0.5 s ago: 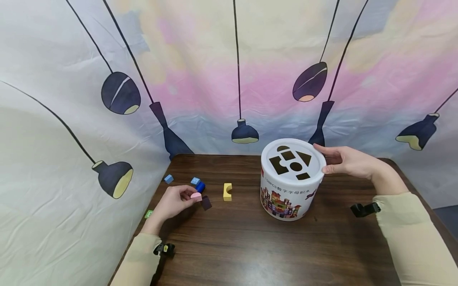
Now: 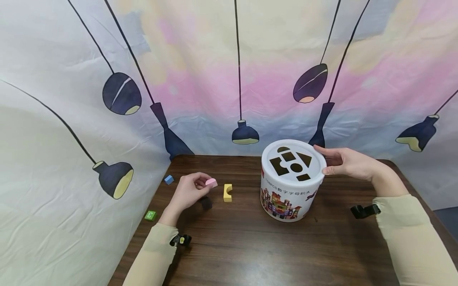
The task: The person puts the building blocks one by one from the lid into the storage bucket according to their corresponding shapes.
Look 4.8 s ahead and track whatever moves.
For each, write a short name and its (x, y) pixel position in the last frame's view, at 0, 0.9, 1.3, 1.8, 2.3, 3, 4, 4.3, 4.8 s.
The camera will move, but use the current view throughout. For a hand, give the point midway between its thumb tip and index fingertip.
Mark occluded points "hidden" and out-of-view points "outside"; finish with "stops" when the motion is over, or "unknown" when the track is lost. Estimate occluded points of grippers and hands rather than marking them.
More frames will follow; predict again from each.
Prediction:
pink semicircle block: (211, 183) (256, 152) (273, 145) (282, 143) (284, 145) hidden hidden hidden hidden
left hand: (206, 184) (254, 153) (270, 146) (280, 144) (281, 145) (281, 145) (282, 147) (277, 147) (247, 157)

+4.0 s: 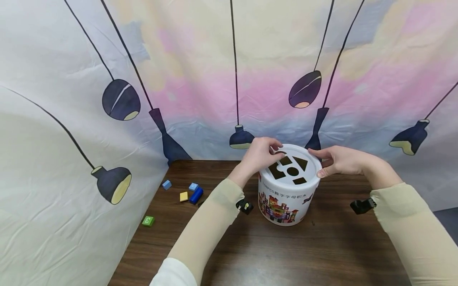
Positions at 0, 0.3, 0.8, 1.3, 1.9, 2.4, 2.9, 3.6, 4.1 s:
left hand: (279, 151) (274, 151) (244, 161) (224, 188) (218, 195) (219, 196) (220, 197) (220, 194) (221, 189)

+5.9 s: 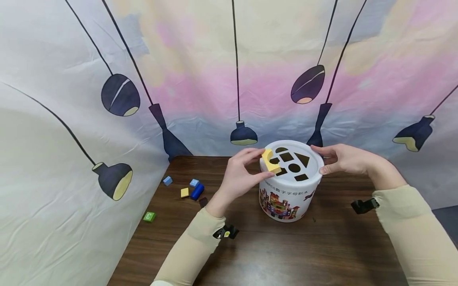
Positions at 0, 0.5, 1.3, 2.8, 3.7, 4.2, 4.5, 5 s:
left hand: (264, 163) (272, 161) (271, 160) (272, 162) (225, 172) (200, 195) (198, 202) (198, 206)

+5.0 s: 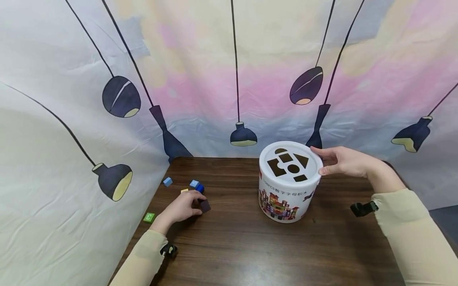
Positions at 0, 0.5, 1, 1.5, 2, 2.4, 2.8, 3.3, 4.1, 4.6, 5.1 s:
dark brown triangular block: (205, 206) (205, 207) (205, 207) (203, 207) (203, 207) (208, 207) (216, 198) (228, 191) (257, 159) (290, 157) (301, 160)
left hand: (198, 207) (199, 208) (200, 209) (198, 209) (196, 206) (201, 208) (209, 200) (223, 194) (250, 161) (285, 156) (297, 154)

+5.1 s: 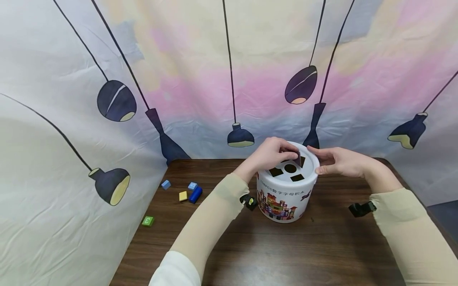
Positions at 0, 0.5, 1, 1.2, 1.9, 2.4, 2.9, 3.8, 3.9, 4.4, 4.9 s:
left hand: (293, 153) (296, 153) (296, 155) (295, 154) (291, 151) (253, 155) (215, 174) (191, 191) (191, 191) (193, 193) (195, 194)

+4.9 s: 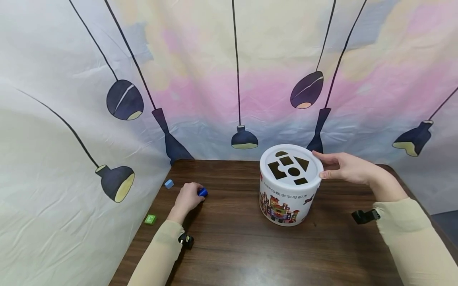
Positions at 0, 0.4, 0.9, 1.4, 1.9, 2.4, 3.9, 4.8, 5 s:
dark blue cylinder block: (203, 193) (202, 192) (205, 187) (210, 181) (218, 174) (232, 165) (282, 162) (295, 164) (295, 165)
left hand: (198, 194) (198, 193) (201, 186) (207, 180) (214, 173) (228, 165) (279, 158) (291, 161) (291, 162)

